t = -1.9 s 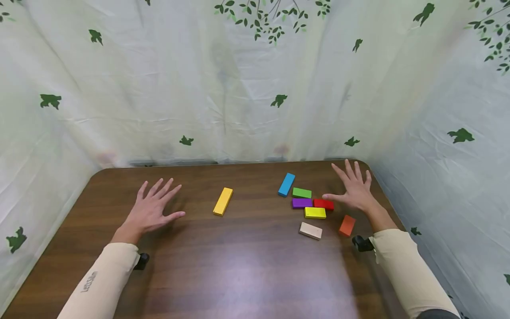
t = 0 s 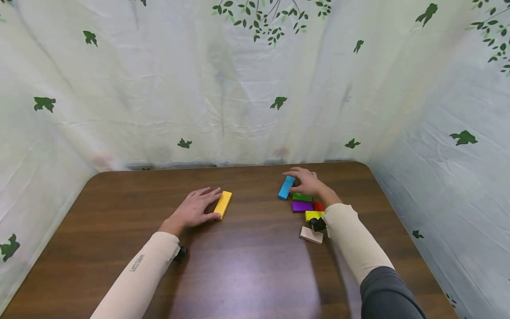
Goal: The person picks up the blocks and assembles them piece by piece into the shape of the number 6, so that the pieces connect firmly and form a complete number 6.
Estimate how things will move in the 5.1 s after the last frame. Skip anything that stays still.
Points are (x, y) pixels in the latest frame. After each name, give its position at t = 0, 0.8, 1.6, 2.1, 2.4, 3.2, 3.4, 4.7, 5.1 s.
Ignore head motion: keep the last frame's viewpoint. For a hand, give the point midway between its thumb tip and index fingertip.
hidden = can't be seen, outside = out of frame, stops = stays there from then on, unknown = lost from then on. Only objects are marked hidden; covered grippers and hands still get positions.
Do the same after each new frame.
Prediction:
blue block: (287, 187) (286, 188) (285, 188) (283, 188) (276, 188) (262, 187) (257, 186) (242, 183) (238, 183)
right hand: (279, 182) (278, 187) (278, 187) (277, 187) (271, 188) (257, 187) (252, 186) (237, 182) (233, 182)

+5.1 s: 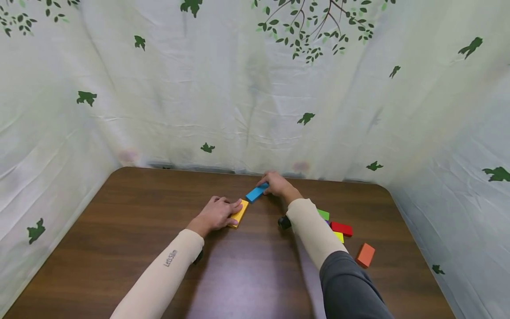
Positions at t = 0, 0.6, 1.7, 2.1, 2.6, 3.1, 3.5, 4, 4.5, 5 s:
right hand: (252, 190) (250, 190) (247, 189) (247, 189) (247, 186) (258, 185) (273, 186) (294, 197) (305, 207) (315, 213)

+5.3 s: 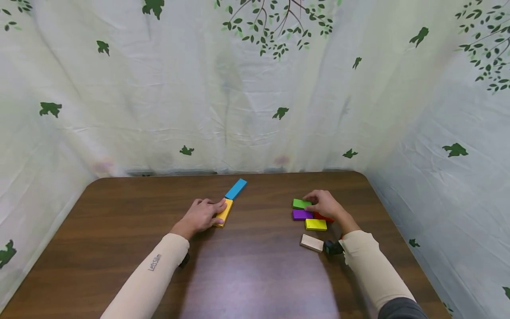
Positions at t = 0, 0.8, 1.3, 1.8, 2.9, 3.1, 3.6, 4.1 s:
green block: (303, 204) (300, 203) (292, 203) (281, 205) (257, 216) (254, 219) (245, 224) (236, 229)
right hand: (296, 204) (294, 203) (286, 203) (276, 205) (252, 217) (248, 219) (240, 224) (232, 230)

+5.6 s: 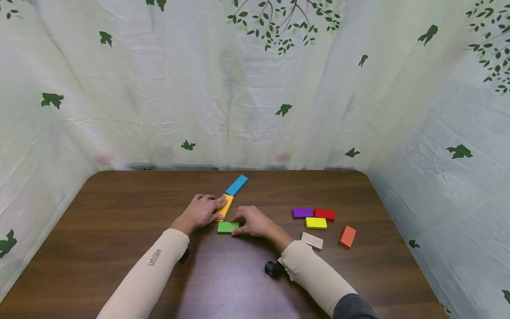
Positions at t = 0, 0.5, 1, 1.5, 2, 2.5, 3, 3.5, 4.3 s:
right hand: (224, 229) (223, 229) (224, 228) (244, 217) (271, 209) (289, 210) (295, 213) (295, 213) (285, 215)

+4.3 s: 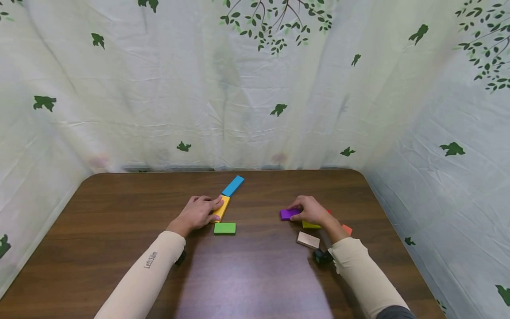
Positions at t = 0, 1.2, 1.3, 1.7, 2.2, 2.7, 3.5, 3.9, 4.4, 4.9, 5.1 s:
purple block: (290, 214) (275, 217) (273, 218) (266, 220) (258, 223) (253, 225) (247, 226) stops
right hand: (281, 215) (268, 218) (267, 218) (259, 221) (251, 223) (246, 225) (240, 228) stops

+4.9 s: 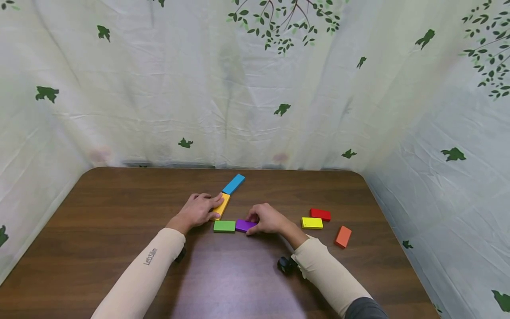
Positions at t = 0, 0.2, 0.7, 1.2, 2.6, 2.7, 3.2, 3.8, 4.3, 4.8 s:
lemon-yellow block: (312, 222) (312, 222) (312, 222) (312, 222) (312, 222) (312, 222) (314, 224) (312, 224) (305, 225) (296, 224)
right hand: (239, 228) (239, 228) (239, 228) (239, 227) (291, 219) (294, 220) (301, 222) (300, 223) (293, 223) (285, 223)

